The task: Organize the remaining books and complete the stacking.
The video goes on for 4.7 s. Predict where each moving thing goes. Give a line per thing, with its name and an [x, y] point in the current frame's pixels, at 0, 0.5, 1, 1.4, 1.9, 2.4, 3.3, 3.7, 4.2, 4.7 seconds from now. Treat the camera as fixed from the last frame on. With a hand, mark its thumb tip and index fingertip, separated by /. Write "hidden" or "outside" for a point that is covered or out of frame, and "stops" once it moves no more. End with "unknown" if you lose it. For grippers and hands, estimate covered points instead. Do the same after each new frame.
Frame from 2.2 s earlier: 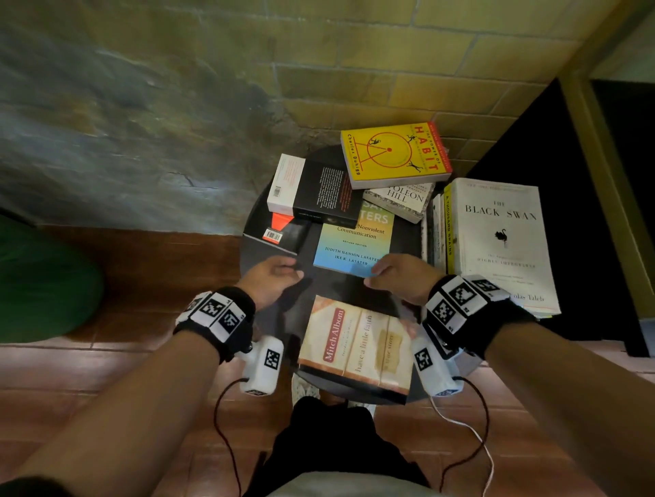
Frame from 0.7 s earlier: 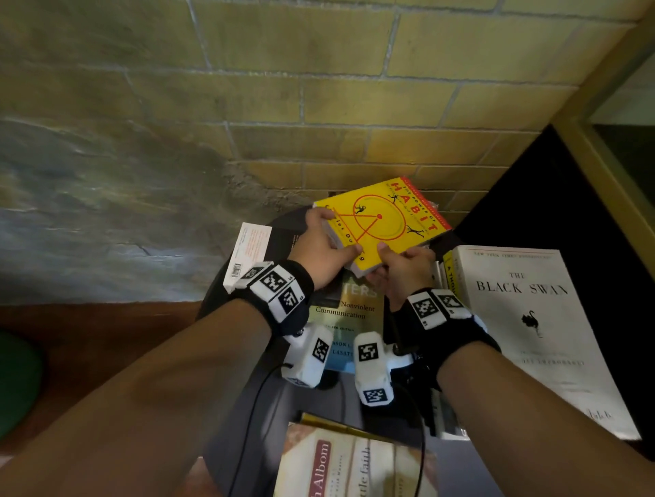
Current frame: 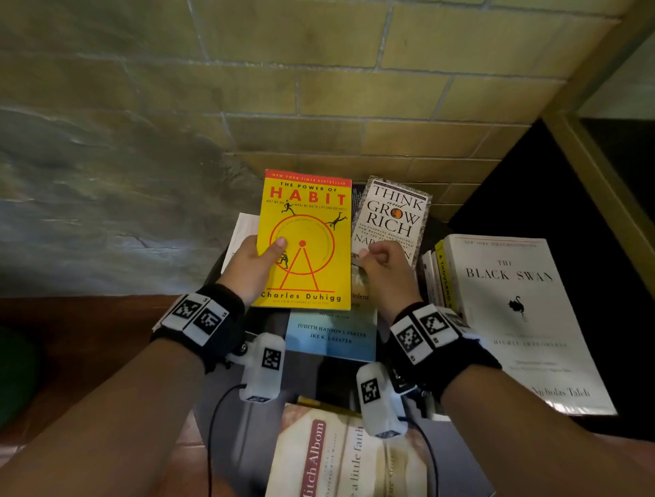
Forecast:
yellow book The Power of Habit: [304, 240] [277, 251] [278, 249] [279, 250] [280, 250] [278, 252] [302, 213] [348, 255] [345, 255] [354, 200]
white book Think and Grow Rich: [391, 220] [387, 220] [386, 218] [388, 218] [370, 205] [358, 205] [313, 283] [346, 304] [342, 309] [346, 284]
left hand: [283, 234]/[280, 238] [255, 244]/[255, 251] [260, 242]/[255, 253] [260, 243]/[250, 250] [259, 243]/[248, 251] [248, 238]/[248, 249] [283, 307]/[274, 258] [315, 325]/[306, 283] [316, 326]/[306, 286] [317, 314]/[310, 261]
right hand: [361, 250]/[365, 247] [366, 246]/[396, 220] [359, 235]/[418, 205] [357, 234]/[425, 194] [368, 202]/[396, 178] [378, 173]/[386, 173] [320, 287]/[331, 250] [347, 322]/[368, 266] [349, 325]/[365, 280] [360, 309]/[376, 261]

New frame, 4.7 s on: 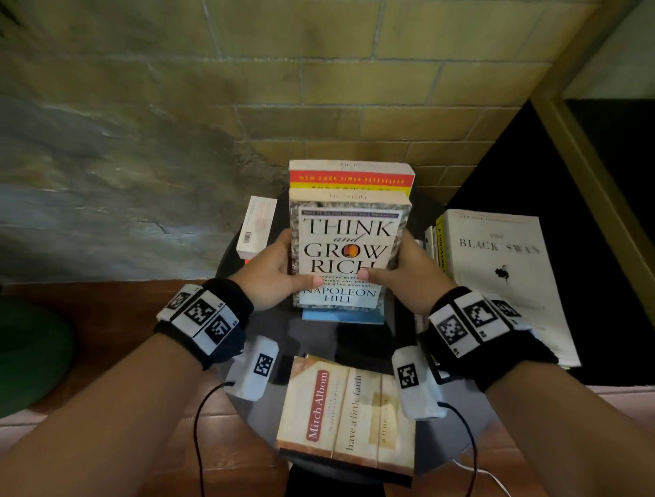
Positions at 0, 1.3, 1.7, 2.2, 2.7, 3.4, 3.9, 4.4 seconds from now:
yellow book The Power of Habit: [351, 177] [507, 201] [508, 211] [506, 225] [494, 234] [459, 217] stops
white book Think and Grow Rich: [346, 253] [504, 270] [512, 269] stops
left hand: [321, 279]/[315, 234] [519, 288]/[456, 262] [521, 290]/[464, 251] [520, 275]/[443, 260] [481, 263]/[481, 278] [444, 264]/[457, 286] [446, 281]/[449, 292] [454, 289]/[440, 300]
right hand: [358, 274]/[373, 233] [548, 244]/[523, 274] [555, 250]/[531, 274] [557, 253]/[526, 267] [550, 249]/[520, 272] [599, 277]/[522, 301] unknown

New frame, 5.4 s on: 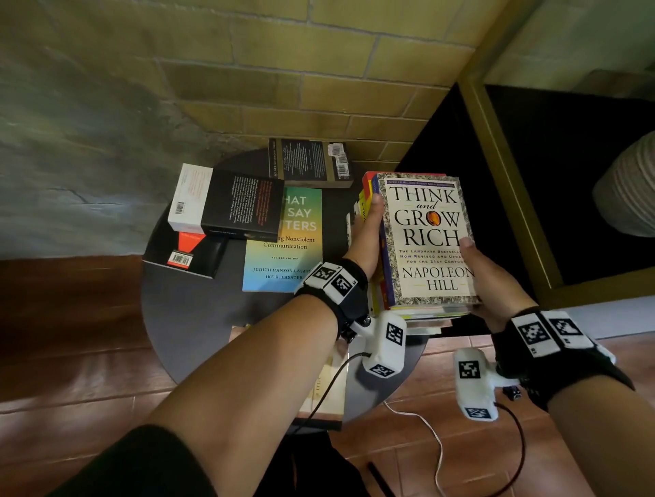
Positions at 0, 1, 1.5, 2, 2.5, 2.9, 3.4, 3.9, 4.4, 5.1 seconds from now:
black and white book The Origin of Species: [227, 203] [227, 203] [227, 203] [227, 203] [227, 203] [232, 202] [236, 209] [250, 210] [260, 216] [300, 237]
left hand: [382, 194]/[378, 203] [405, 203]/[368, 188] [409, 205]/[372, 200] [413, 223]/[383, 204] [328, 215]/[322, 204] [202, 217]/[189, 209] [202, 205]/[197, 212] [220, 223]/[212, 204] [226, 242]/[229, 211] [242, 211]/[242, 198]
right hand: [459, 240]/[440, 254] [467, 236]/[455, 241] [465, 226]/[453, 221] [463, 230]/[455, 230] [429, 171]/[435, 150] [260, 208]/[269, 201] [238, 216]/[268, 204] [276, 190]/[278, 193] [264, 203]/[286, 194] [297, 219]/[319, 207]

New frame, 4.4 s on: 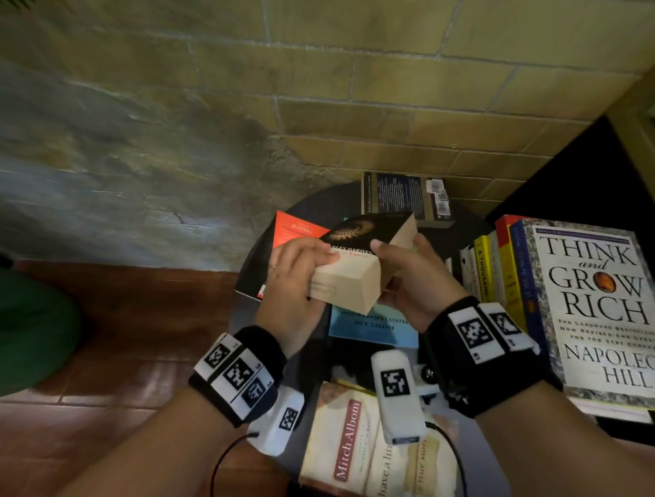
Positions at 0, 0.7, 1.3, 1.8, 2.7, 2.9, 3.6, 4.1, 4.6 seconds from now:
black and white book The Origin of Species: [358, 256] [394, 279] [408, 285] [403, 279] [420, 270] [418, 268] [414, 270] [420, 275] [450, 246]
blue book King John with dark back cover: [406, 198] [406, 198] [407, 198] [379, 197] [334, 191] [297, 247] [326, 339] stops
black, gold and orange book Mastery: [283, 241] [283, 241] [283, 241] [283, 241] [283, 241] [283, 241] [287, 255] [274, 249] [340, 282]
left hand: [328, 286]/[337, 255] [339, 250]/[337, 235] [380, 214]/[378, 189] [363, 207]/[330, 180] [301, 197]/[296, 179] [260, 258]/[266, 236] [270, 279]/[253, 255] [247, 264]/[235, 257] [324, 329]/[330, 311]
right hand: [372, 246]/[391, 235] [400, 265]/[423, 252] [422, 272]/[453, 249] [416, 267]/[445, 244] [427, 253]/[468, 233] [427, 254]/[467, 232] [427, 257]/[464, 229] [434, 262]/[472, 233] [461, 246]/[510, 213]

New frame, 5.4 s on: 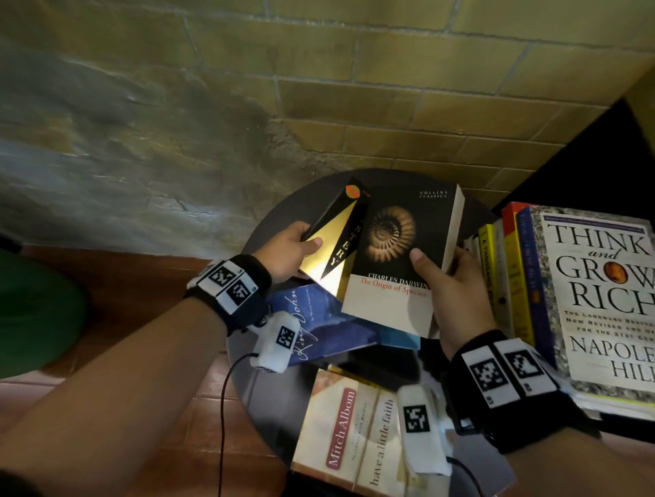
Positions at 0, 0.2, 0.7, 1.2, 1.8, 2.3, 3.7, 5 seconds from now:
black and white book The Origin of Species: [402, 257] [399, 250] [412, 238] [430, 231] [406, 264] [468, 216] [443, 220] [374, 253]
blue book King John with dark back cover: [322, 325] [322, 325] [319, 324] [267, 287] [244, 272] stops
black, gold and orange book Mastery: [334, 241] [338, 233] [343, 255] [357, 246] [343, 260] [368, 288] [371, 272] hidden
left hand: [320, 238]/[320, 236] [321, 242]/[327, 242] [342, 278]/[330, 260] [283, 283]/[272, 272] [346, 278]/[356, 270] [358, 308]/[337, 257] [354, 316]/[386, 256] [356, 260]/[355, 242]
right hand: [410, 248]/[429, 236] [412, 245]/[426, 236] [427, 234]/[441, 224] [445, 227]/[460, 215] [425, 254]/[440, 235] [475, 216]/[502, 200] [453, 218]/[472, 198] [395, 253]/[397, 241]

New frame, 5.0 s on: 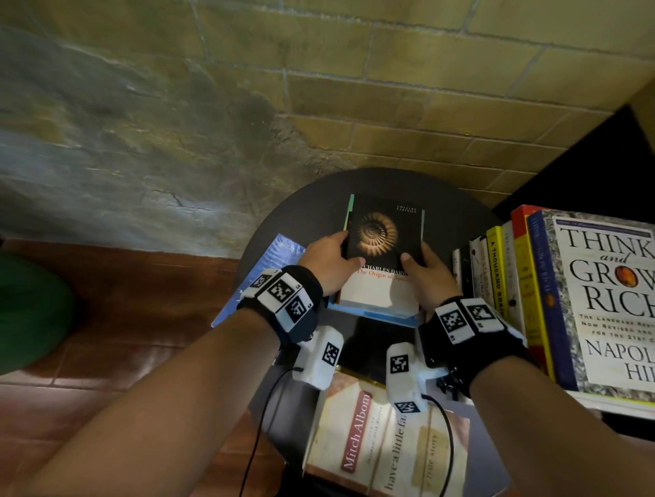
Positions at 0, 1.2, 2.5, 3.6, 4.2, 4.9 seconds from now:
blue book King John with dark back cover: [266, 268] [266, 268] [266, 268] [266, 268] [257, 312] [191, 289]
left hand: [363, 260]/[361, 242] [368, 272]/[359, 231] [362, 258]/[349, 237] [361, 257]/[351, 234] [265, 308]/[233, 299] [225, 267]/[223, 229]
right hand: [402, 254]/[403, 241] [392, 267]/[407, 238] [376, 266]/[401, 248] [381, 265]/[397, 240] [313, 275]/[317, 266] [259, 282]/[270, 258]

